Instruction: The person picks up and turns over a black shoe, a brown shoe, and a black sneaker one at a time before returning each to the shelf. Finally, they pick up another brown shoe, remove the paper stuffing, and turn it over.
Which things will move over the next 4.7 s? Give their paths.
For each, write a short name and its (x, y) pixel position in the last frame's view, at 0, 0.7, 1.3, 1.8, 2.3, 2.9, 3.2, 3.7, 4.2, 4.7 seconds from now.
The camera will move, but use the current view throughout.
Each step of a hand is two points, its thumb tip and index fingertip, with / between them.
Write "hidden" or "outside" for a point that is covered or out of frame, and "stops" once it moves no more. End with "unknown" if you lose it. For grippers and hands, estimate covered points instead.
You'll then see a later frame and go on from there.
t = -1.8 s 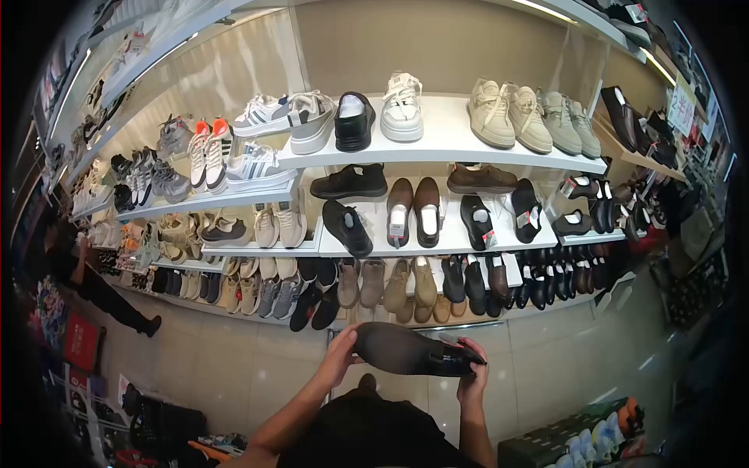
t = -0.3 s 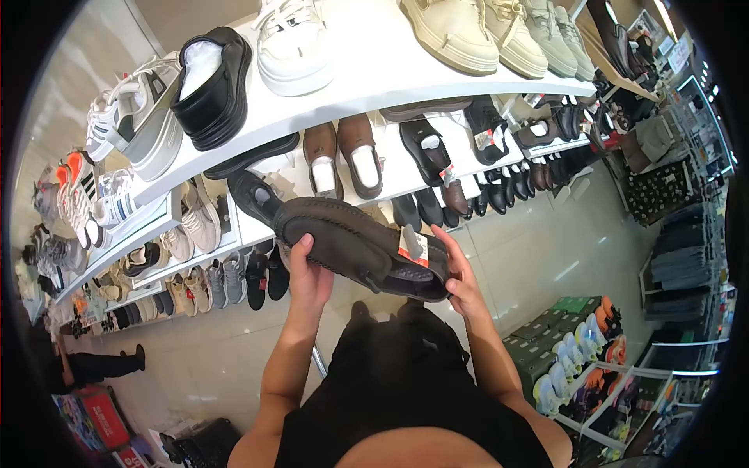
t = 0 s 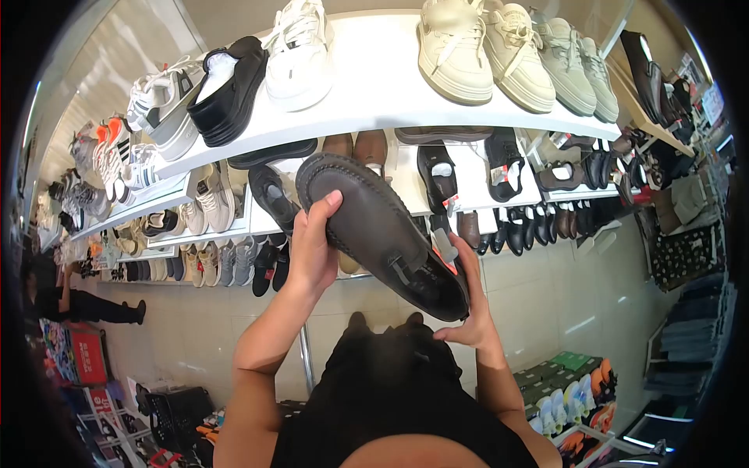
dark brown stitched shoe with tag: (380, 234) (411, 91) (353, 53) (370, 67) stops
black leather loafer: (227, 91) (227, 91) (229, 81) (211, 134) (257, 286) (384, 399) (396, 418) (449, 423) (516, 403) (510, 355)
left hand: (329, 194)/(351, 186) (263, 109)/(210, 73) (238, 101)/(182, 96) (220, 173)/(169, 160) (272, 388)/(210, 345) (361, 447)/(337, 429) (365, 464)/(356, 431) outside/(421, 439) (484, 448)/(490, 410) (478, 395)/(486, 354)
right hand: (431, 336)/(463, 236) (391, 156)/(462, 96) (320, 87)/(377, 43) (375, 203)/(431, 150) (428, 322)/(429, 275) (433, 381)/(419, 370) (441, 417)/(433, 406) (501, 414)/(491, 405) (564, 390)/(553, 382) (563, 337)/(549, 330)

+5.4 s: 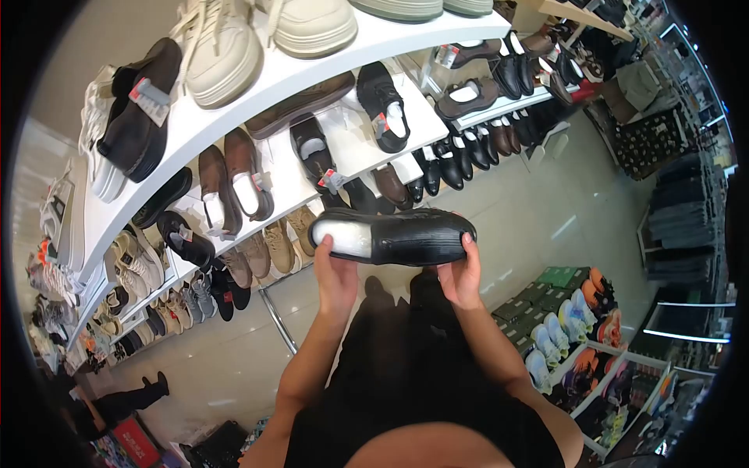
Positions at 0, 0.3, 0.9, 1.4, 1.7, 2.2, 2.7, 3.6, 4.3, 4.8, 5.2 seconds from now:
black leather loafer: (393, 236) (424, 213) (518, 194) (515, 165) (534, 151) (575, 152) (604, 162) (598, 115) (615, 105) (619, 104) (619, 110)
left hand: (327, 238)/(337, 222) (362, 208)/(370, 196) (483, 180)/(485, 175) (485, 141)/(482, 136) (502, 129)/(500, 128) (551, 126)/(551, 128) (593, 141)/(591, 140) (578, 97)/(578, 102) (588, 107)/(588, 126) (627, 120)/(614, 104) (626, 114)/(609, 101)
right hand: (469, 231)/(451, 217) (500, 203)/(478, 191) (549, 189)/(538, 183) (544, 179)/(534, 177) (559, 173)/(555, 167) (592, 180)/(591, 170) (614, 188)/(615, 176) (613, 133)/(619, 122) (619, 112)/(616, 103) (627, 109)/(621, 100) (627, 111)/(620, 102)

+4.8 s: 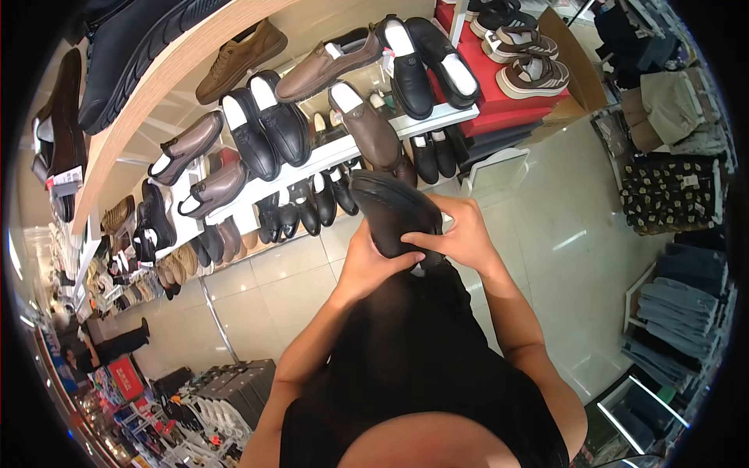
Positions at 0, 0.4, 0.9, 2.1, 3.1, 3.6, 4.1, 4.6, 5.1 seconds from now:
black leather loafer: (397, 214) (386, 238) (385, 252) (234, 363) (160, 351) (146, 363) (148, 333) (181, 306) (189, 284)
left hand: (419, 257)/(399, 206) (385, 255)/(373, 201) (358, 272)/(360, 225) (238, 356)/(239, 335) (166, 363)/(180, 339) (163, 368)/(170, 351) (160, 348)/(168, 336) (197, 322)/(203, 317) (204, 297)/(209, 293)
right hand: (407, 238)/(410, 203) (462, 220)/(451, 190) (446, 256)/(443, 208) (292, 345)/(288, 323) (196, 333)/(180, 320) (158, 355)/(148, 321) (169, 307)/(170, 299) (210, 237)/(211, 229) (217, 236)/(219, 234)

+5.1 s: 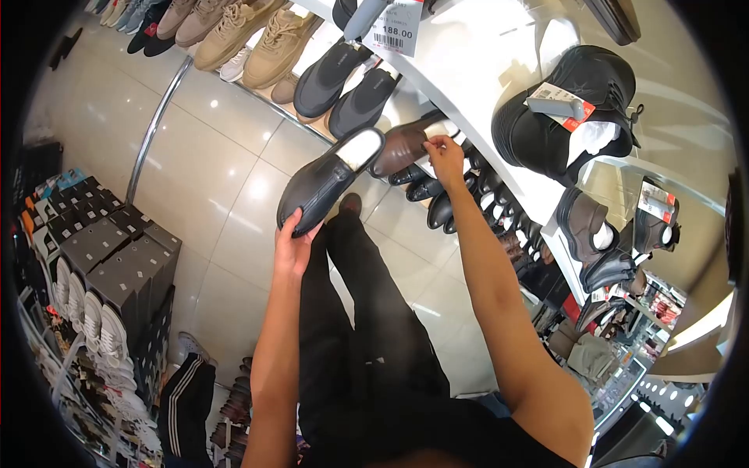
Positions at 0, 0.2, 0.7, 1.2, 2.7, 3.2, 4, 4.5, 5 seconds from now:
black leather loafer: (329, 180) (353, 171) (402, 134) (365, 120) stops
brown leather loafer: (410, 144) (422, 182) (435, 253) (428, 260) outside (93, 369) hidden hidden hidden
left hand: (297, 209)/(302, 198) (324, 195)/(330, 187) (393, 148)/(390, 143) (384, 245)/(385, 246) unknown
right hand: (423, 144)/(427, 145) (440, 188)/(443, 188) (452, 262)/(456, 260) (458, 282)/(463, 280) outside outside/(96, 340) unknown

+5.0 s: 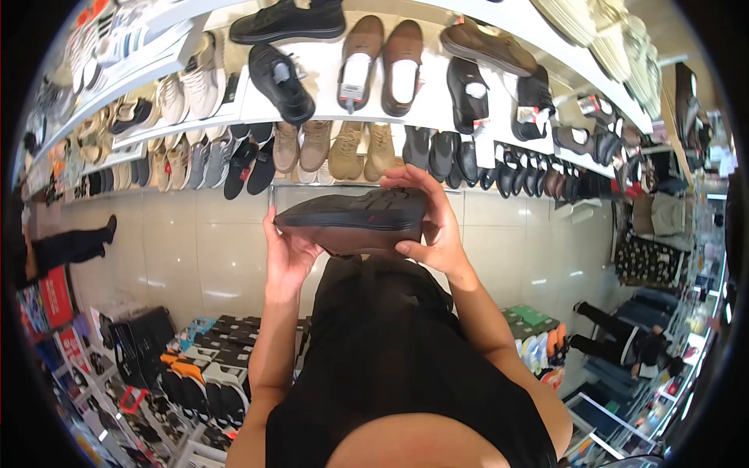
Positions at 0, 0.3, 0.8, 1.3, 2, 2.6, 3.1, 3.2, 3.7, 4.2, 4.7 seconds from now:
brown leather loafer: (353, 222) (381, 237) (426, 303) (420, 356) (304, 363) (340, 283) (358, 214) (354, 205) (302, 136) (362, 134) (449, 189)
left hand: (268, 207)/(309, 201) (291, 226)/(321, 214) (346, 317)/(358, 285) (333, 363)/(349, 334) (247, 372)/(261, 334) (271, 298)/(287, 261) (280, 231)/(288, 207) (273, 221)/(284, 200) (221, 142)/(250, 123) (274, 97)/(310, 92) (380, 158)/(400, 151)
right hand: (394, 245)/(408, 165) (434, 263)/(448, 194) (488, 308)/(470, 277) (492, 370)/(472, 316) (374, 354)/(371, 320) (412, 259)/(407, 232) (431, 186)/(418, 165) (428, 178)/(414, 159) (395, 128)/(391, 100) (343, 249)/(345, 201) (614, 398)/(613, 375)

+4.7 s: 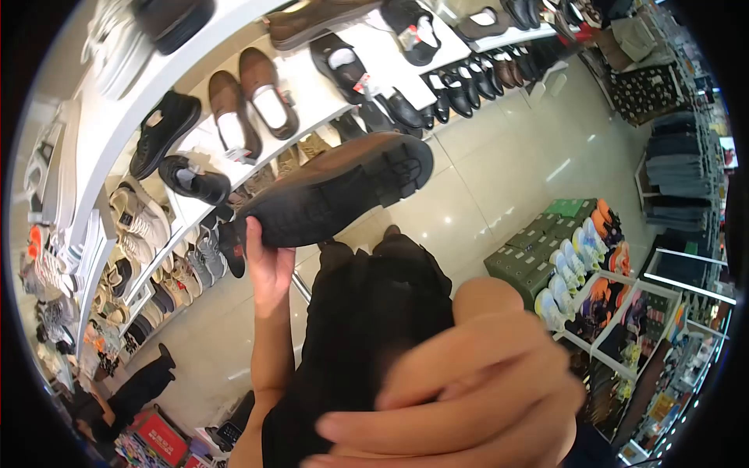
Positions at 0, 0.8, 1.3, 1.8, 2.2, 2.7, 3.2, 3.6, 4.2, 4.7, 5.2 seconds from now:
dark brown stitched shoe with tag: (173, 18) (173, 18) (173, 18) (173, 18) (173, 18) (173, 18) (173, 18) outside outside hidden outside
brown leather loafer: (331, 191) (349, 287) (342, 364) (398, 344) (507, 313) (506, 274) (291, 198) (122, 213) (93, 164) outside hidden
left hand: (244, 221)/(266, 194) (287, 341)/(279, 293) (343, 423)/(297, 364) (428, 362)/(382, 350) (499, 333)/(523, 314) (474, 284)/(514, 266) (302, 329)/(194, 243) (170, 316)/(159, 252) (135, 233)/(108, 265) outside/(121, 20) outside/(136, 7)
right hand: outside (430, 228)/(399, 204) (419, 312)/(385, 287) (437, 307)/(408, 306) (535, 278)/(519, 268) (514, 315)/(532, 228) (426, 162)/(356, 71) unknown

